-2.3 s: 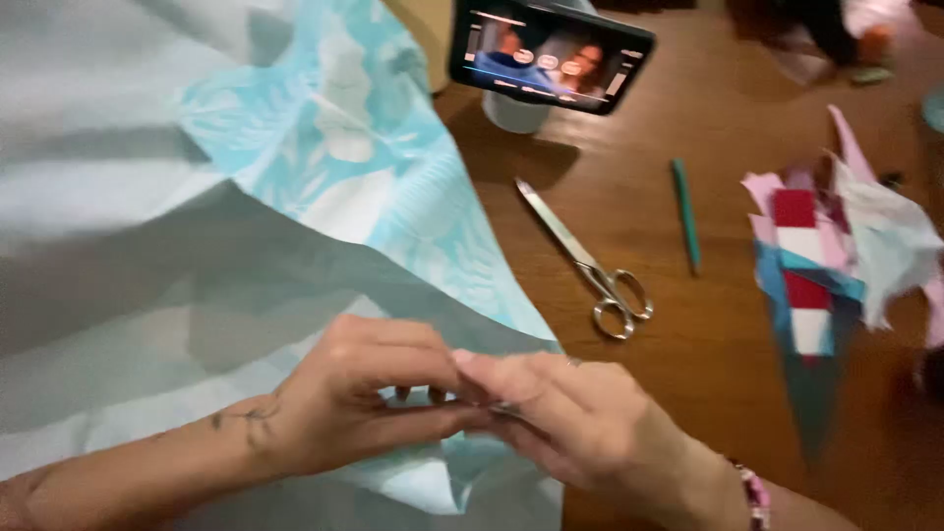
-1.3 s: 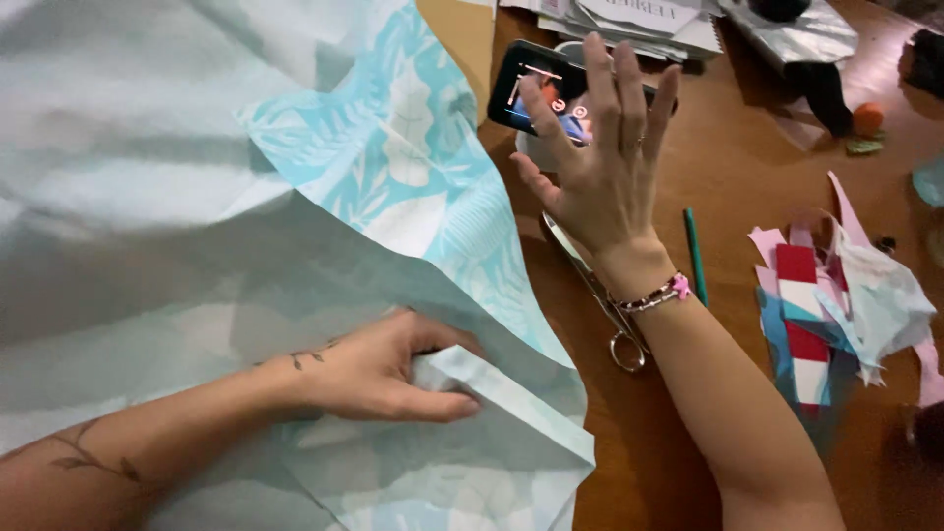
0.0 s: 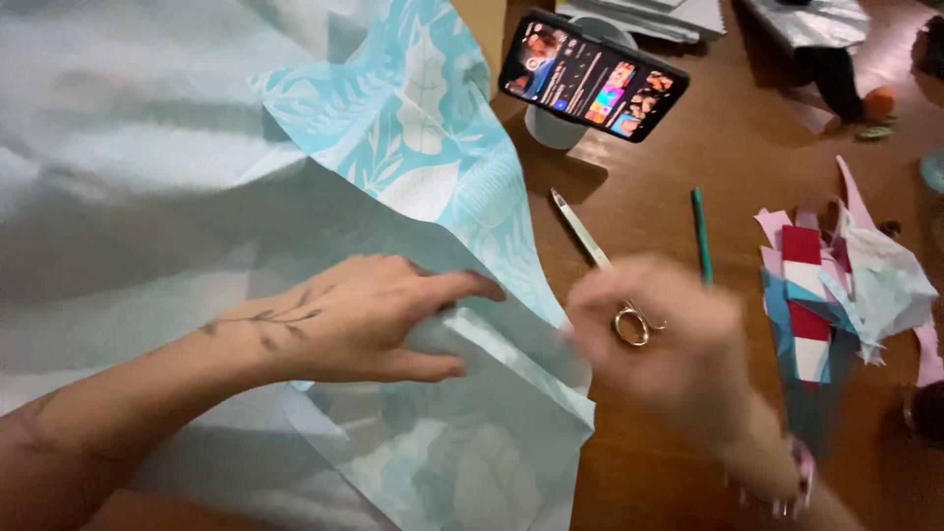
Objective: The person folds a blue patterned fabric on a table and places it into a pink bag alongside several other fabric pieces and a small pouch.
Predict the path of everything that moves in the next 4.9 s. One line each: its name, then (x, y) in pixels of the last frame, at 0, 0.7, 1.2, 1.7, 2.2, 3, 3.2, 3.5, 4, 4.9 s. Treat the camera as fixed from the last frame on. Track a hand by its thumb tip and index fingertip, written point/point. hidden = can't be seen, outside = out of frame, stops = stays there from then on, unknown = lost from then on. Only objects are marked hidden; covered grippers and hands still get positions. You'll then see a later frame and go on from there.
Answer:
large blue leaf-patterned fabric: (251, 207) (251, 207) (251, 207) (251, 207) (251, 207) (251, 207) (251, 207) (251, 207) (251, 207) (218, 392)
small pale blue cut fabric piece: (465, 435) (468, 493) (408, 403) outside outside outside outside (446, 26) (440, 4) outside
tan cardboard template: (484, 32) (484, 32) (484, 32) (484, 32) (484, 32) (383, 96) (339, 211) (324, 230) (498, 202) (749, 314)
left hand: (464, 371)/(500, 298) (412, 451)/(401, 389) (375, 369)/(334, 355) outside outside outside outside (400, 25)/(385, 39) (375, 79)/(399, 21) outside
right hand: (564, 314)/(580, 318) (548, 429)/(545, 401) (557, 146)/(546, 120) (431, 126)/(435, 44) (429, 351)/(423, 333) (409, 21)/(418, 34) (421, 194)/(411, 200) (402, 241)/(402, 239) (605, 224)/(601, 197) (511, 397)/(454, 360)

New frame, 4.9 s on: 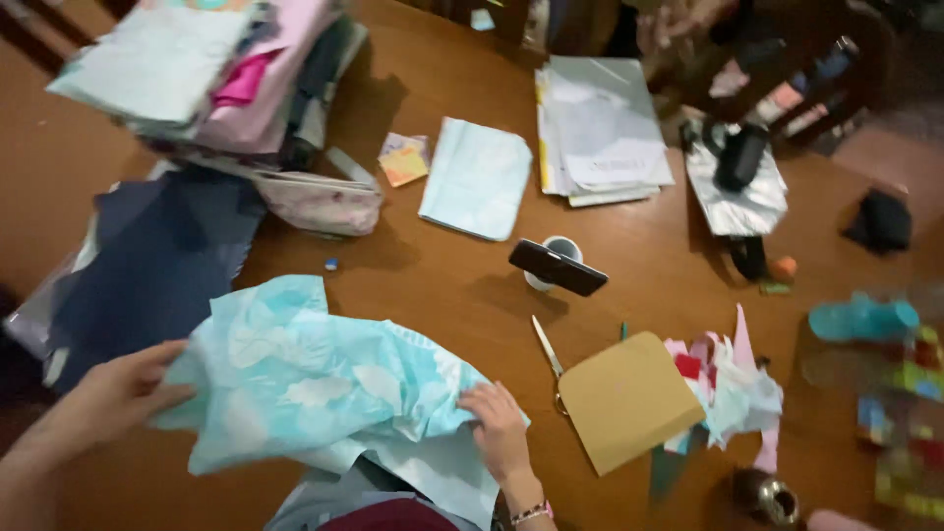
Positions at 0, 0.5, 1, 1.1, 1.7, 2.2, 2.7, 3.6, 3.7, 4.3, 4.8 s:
large blue leaf-patterned fabric: (339, 391) (287, 327) (316, 318) (320, 316) (224, 294) (272, 317) (245, 321) (151, 238) (222, 221) (271, 272) (272, 295)
left hand: (190, 393)/(201, 356) outside/(22, 150) (146, 247)/(139, 241) (159, 275)/(183, 278) (59, 160)/(79, 151) (131, 318)/(127, 297) (133, 395)/(142, 380) outside (58, 263)/(81, 233) (149, 154)/(167, 171) (131, 192)/(162, 185)
right hand: (485, 426)/(459, 405) (468, 315)/(469, 310) (490, 333)/(494, 333) (505, 337)/(506, 340) (507, 309)/(517, 298) (474, 354)/(486, 344) (394, 216)/(401, 214) (445, 177)/(442, 178) (517, 200)/(531, 181) (529, 339)/(543, 317) (582, 410)/(594, 394)

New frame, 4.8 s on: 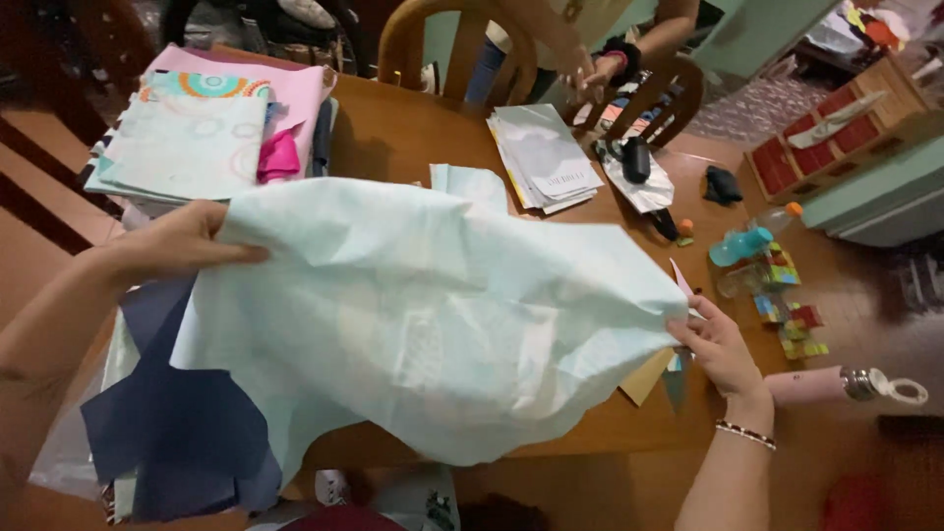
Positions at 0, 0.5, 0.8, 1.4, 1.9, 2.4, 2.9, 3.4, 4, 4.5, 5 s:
large blue leaf-patterned fabric: (435, 310) (459, 268) (459, 306) (476, 332) (520, 377) (481, 390) (476, 379) (472, 391) (480, 384) (480, 390) (473, 374)
left hand: (262, 259)/(277, 250) (197, 225)/(231, 230) (192, 213)/(236, 205) (226, 224)/(251, 213) (327, 246)/(334, 243) (350, 299)/(348, 283) (301, 298)/(289, 281) (291, 306)/(266, 293) (283, 279)/(295, 273) (295, 285)/(278, 283) (308, 248)/(304, 236)
right hand: (669, 324)/(670, 312) (661, 350)/(673, 351) (687, 355)/(666, 344) (754, 397)/(747, 379) (832, 380)/(830, 368) (652, 351)/(645, 335) (387, 341)/(398, 303) (395, 359)/(414, 324) (406, 375)/(417, 346) (404, 374)/(418, 345) (396, 363)/(411, 330)

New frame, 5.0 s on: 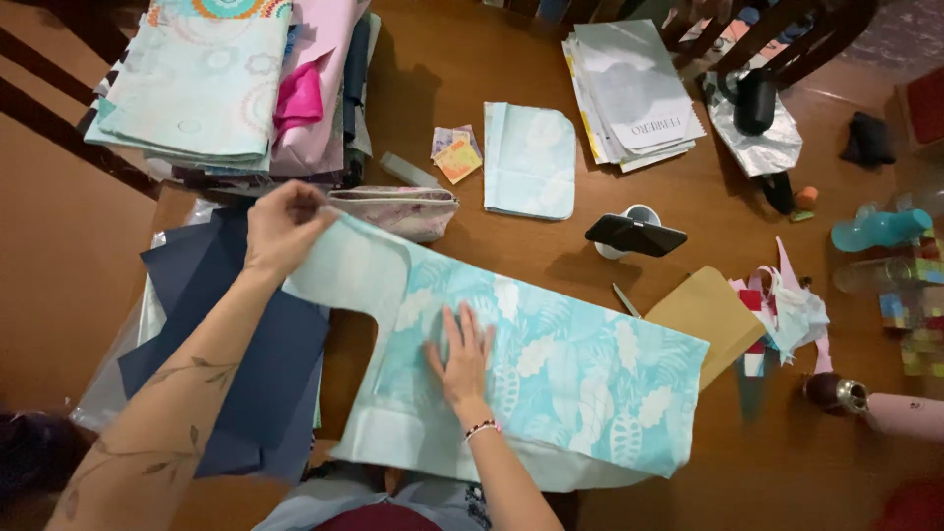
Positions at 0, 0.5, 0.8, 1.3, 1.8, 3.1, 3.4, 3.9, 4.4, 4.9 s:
large blue leaf-patterned fabric: (509, 369) (494, 358) (492, 360) (509, 361) (505, 353) (493, 373) (496, 372) (592, 424) (553, 375) (536, 360)
left hand: (331, 214)/(326, 200) (330, 217)/(315, 186) (393, 320)/(395, 278) (466, 443)/(494, 376) (467, 443)/(493, 389) (421, 329)/(461, 337) (482, 361)/(474, 369) (659, 515)/(663, 493) (447, 370)/(448, 367) (471, 343)/(478, 309)
right hand: (427, 342)/(445, 308) (556, 396)/(586, 386) (646, 460)/(672, 467) (572, 424)/(610, 418) (650, 445)/(691, 460) (595, 383)/(571, 366) (589, 391)/(588, 394) (648, 382)/(590, 342) (686, 428)/(629, 378) (678, 431)/(645, 406)

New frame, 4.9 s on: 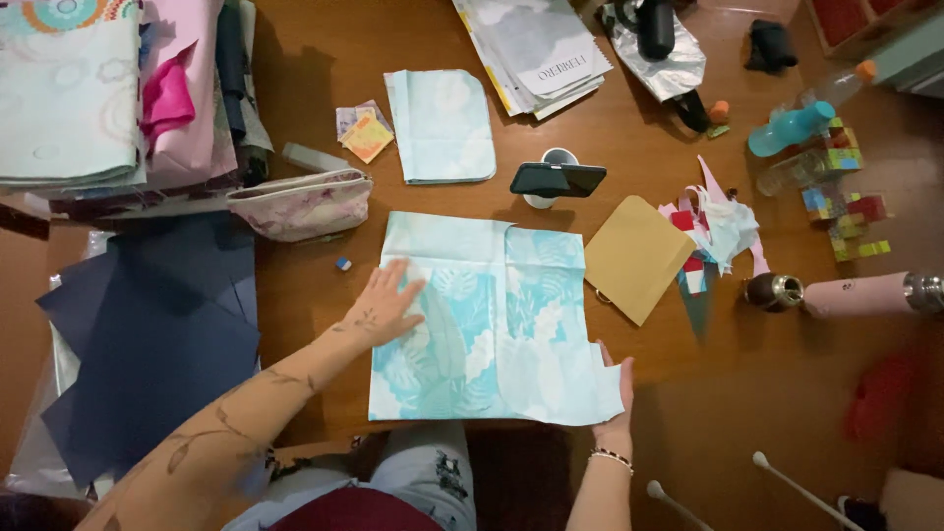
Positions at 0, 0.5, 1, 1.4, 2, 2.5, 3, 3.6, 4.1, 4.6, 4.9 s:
large blue leaf-patterned fabric: (487, 322) (483, 322) (445, 329) (389, 344) (391, 341) (388, 350) (385, 365) (389, 357) (396, 365) stops
left hand: (421, 320)/(421, 284) (431, 356)/(421, 312) (321, 307)/(378, 321) (248, 384)/(251, 378) (279, 296)/(242, 261) (260, 307)/(251, 266) (246, 322)/(236, 308) (310, 304)/(295, 277) (320, 358)/(334, 348) (281, 310)/(274, 301) (268, 298)/(264, 298)
right hand: (630, 357)/(598, 342) (578, 379)/(604, 369) (240, 417)/(295, 295) (113, 512)/(95, 447) (525, 292)/(519, 265) (530, 285)/(531, 282) (555, 289)/(557, 283) (526, 292)/(528, 274) (555, 334)/(546, 332) (569, 312)/(563, 302) (554, 277)/(557, 256)

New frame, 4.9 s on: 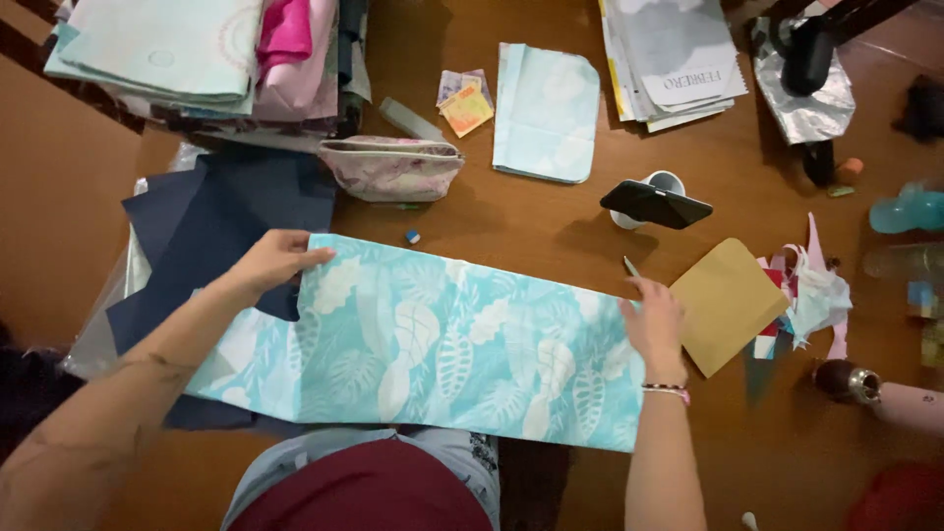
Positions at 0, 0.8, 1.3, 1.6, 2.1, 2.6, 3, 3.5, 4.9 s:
large blue leaf-patterned fabric: (443, 347) (442, 342) (445, 348) (446, 346) (433, 344) (491, 352) (502, 349) stops
left hand: (336, 253)/(331, 250) (331, 247)/(317, 210) (442, 267)/(429, 257) (414, 263)/(419, 240) (335, 326)/(311, 308) (512, 397)/(500, 339) (408, 347)/(424, 321) (428, 405)/(424, 329) (399, 369)/(389, 359)
right hand: (618, 301)/(628, 280) (541, 274)/(552, 293) (525, 307)/(534, 297) (436, 356)/(440, 329) (404, 345)/(413, 308) (589, 332)/(546, 316) (542, 362)/(549, 353) (500, 367)/(521, 346) (459, 312)/(502, 281)

